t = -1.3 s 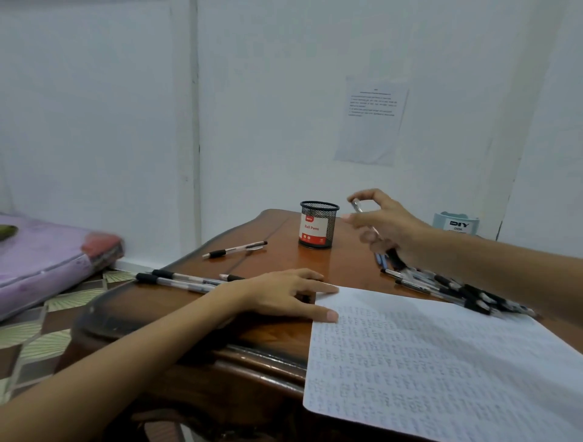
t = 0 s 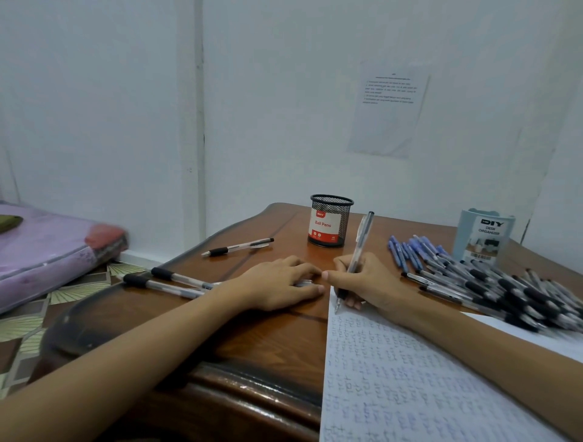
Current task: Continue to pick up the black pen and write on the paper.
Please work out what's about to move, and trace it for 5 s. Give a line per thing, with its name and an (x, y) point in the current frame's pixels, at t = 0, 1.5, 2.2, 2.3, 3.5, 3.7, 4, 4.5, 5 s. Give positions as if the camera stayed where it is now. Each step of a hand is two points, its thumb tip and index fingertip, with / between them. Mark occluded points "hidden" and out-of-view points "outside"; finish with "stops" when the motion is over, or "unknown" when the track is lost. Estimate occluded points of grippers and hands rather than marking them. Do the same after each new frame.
black-grip ballpoint pen: (355, 260) (361, 254) (372, 245) (374, 245) hidden hidden hidden hidden hidden
black-grip ballpoint pen: (303, 283) (303, 283) (303, 283) (303, 283) (303, 283) (303, 283) (303, 283) (375, 229) (393, 265)
left hand: (326, 285)/(323, 270) (326, 286)/(326, 269) (321, 268)/(324, 253) (329, 270)/(335, 263) (344, 329)/(358, 308) (340, 342)/(356, 307) (341, 342)/(355, 307) (340, 341)/(354, 307) (347, 340)/(355, 308)
right hand: (318, 274)/(344, 286) (326, 268)/(345, 277) (338, 246)/(349, 265) (339, 244)/(350, 256) (473, 254)/(493, 264) (426, 240)/(430, 236) (296, 287)/(289, 275) (390, 196)/(377, 205) (391, 231)/(390, 225)

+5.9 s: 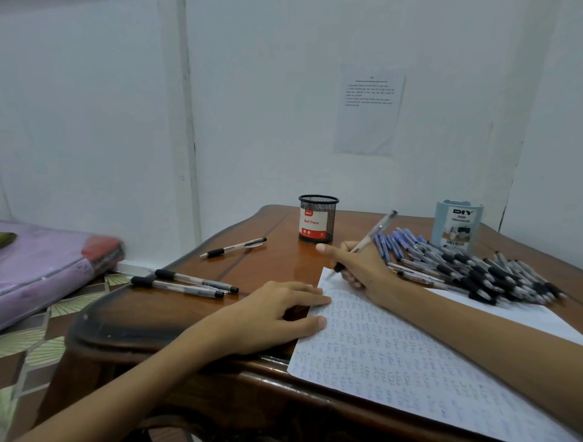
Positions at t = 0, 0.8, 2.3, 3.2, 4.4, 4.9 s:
black-grip ballpoint pen: (363, 243) (358, 244) (382, 232) hidden hidden hidden
black-grip ballpoint pen: (196, 281) (196, 281) (196, 281) (196, 281) (324, 227) (376, 258)
left hand: (329, 318)/(340, 294) (328, 318)/(340, 294) (330, 316)/(340, 293) (327, 316)/(338, 293) (242, 271)/(252, 257) (328, 304)/(339, 290)
right hand: (315, 247)/(340, 261) (328, 261)/(340, 265) (356, 213)/(356, 245) (395, 238)/(405, 248) (345, 195)/(338, 203) (366, 232)/(366, 223)

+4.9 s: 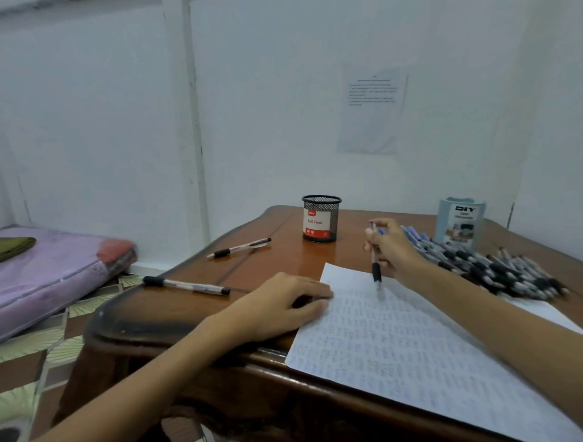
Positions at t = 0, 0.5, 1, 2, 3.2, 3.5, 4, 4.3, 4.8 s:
black-grip ballpoint pen: (375, 256) (376, 250) (361, 244) (361, 243) (364, 241) (362, 240) (365, 250) (361, 250) (399, 234)
left hand: (329, 301)/(340, 287) (330, 303)/(339, 287) (335, 305)/(334, 299) (330, 298)/(341, 287) (329, 297)/(342, 285) (329, 296)/(342, 286) (330, 297)/(342, 285) (329, 297)/(341, 285) (342, 289)/(349, 288)
right hand: (368, 231)/(367, 222) (360, 244)/(373, 240) (330, 247)/(332, 258) (331, 258)/(345, 266) (337, 252)/(348, 264) (326, 242)/(340, 265) (352, 224)/(341, 232) (341, 231)/(333, 230) (390, 234)/(391, 233)

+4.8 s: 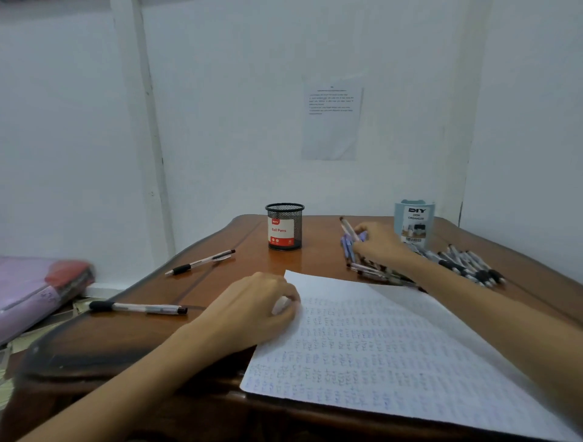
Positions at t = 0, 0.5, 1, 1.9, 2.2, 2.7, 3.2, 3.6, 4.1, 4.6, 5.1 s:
black-grip ballpoint pen: (137, 308) (137, 308) (137, 308) (307, 224) (328, 222) (309, 265) (332, 260) (322, 255) (330, 231) (365, 248) (358, 230)
white sheet of paper with handwriting: (378, 346) (378, 346) (378, 346) (382, 354) (381, 347) (370, 341) (370, 341) (370, 341) (358, 326) (359, 330) (300, 342)
left hand: (302, 297)/(311, 295) (347, 300)/(351, 290) (132, 267)/(143, 271) (305, 330)/(297, 304) (302, 317)/(301, 287) (290, 305)/(293, 280) (294, 314)/(286, 279) (292, 310)/(279, 273) (269, 291)/(274, 274) (298, 292)/(285, 272) (290, 285)/(305, 277)
right hand: (350, 239)/(351, 238) (376, 236)/(380, 233) (165, 301)/(159, 280) (315, 211)/(321, 219) (351, 201)/(336, 215) (310, 252)/(312, 247) (334, 239)/(331, 236) (326, 237)/(323, 238) (327, 228)/(328, 230) (344, 237)/(338, 243) (327, 225)/(329, 233)

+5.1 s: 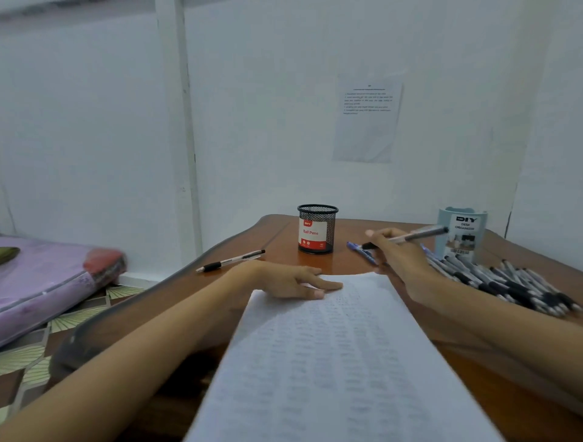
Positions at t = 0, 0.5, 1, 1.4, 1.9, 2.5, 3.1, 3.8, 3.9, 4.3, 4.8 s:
black-grip ballpoint pen: (403, 238) (396, 243) (381, 242) (380, 245) (379, 244) (383, 244) (385, 243) (392, 236) (404, 226) (389, 253) (407, 237)
white sheet of paper with handwriting: (332, 355) (333, 347) (341, 342) stops
left hand: (324, 292)/(339, 284) (339, 294)/(339, 276) (340, 293)/(338, 276) (339, 293)/(334, 273) stops
right hand: (365, 230)/(368, 239) (358, 242)/(371, 260) (358, 252)/(366, 259) (358, 254)/(364, 261) (356, 257)/(363, 261) (359, 255)/(367, 261) (361, 253)/(369, 259) (374, 223)/(373, 252) (386, 223)/(385, 241) (387, 230)/(375, 242) (399, 236)/(413, 249)

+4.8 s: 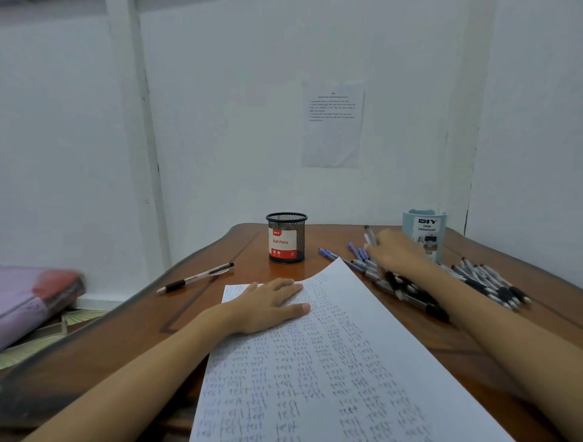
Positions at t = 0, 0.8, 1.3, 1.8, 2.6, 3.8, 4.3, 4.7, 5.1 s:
black-grip ballpoint pen: (195, 278) (195, 278) (195, 278) (181, 268) (392, 247) (348, 244) (341, 251) (334, 254) (335, 253)
white sheet of paper with handwriting: (316, 358) (316, 358) (316, 358) (316, 358) (307, 354) (299, 352) stops
left hand: (308, 303)/(304, 282) (309, 304)/(315, 288) (205, 257)/(210, 255) (169, 268)/(170, 252) (328, 301)/(324, 285) (317, 300)/(315, 280) (320, 298)/(311, 277) stops
right hand: (366, 241)/(379, 254) (332, 213)/(327, 207) (253, 252)/(241, 245) (223, 261)/(221, 259) (390, 217)/(388, 217) (345, 241)/(340, 246) (315, 260)/(329, 271) (315, 262)/(331, 273) (313, 264)/(328, 275)

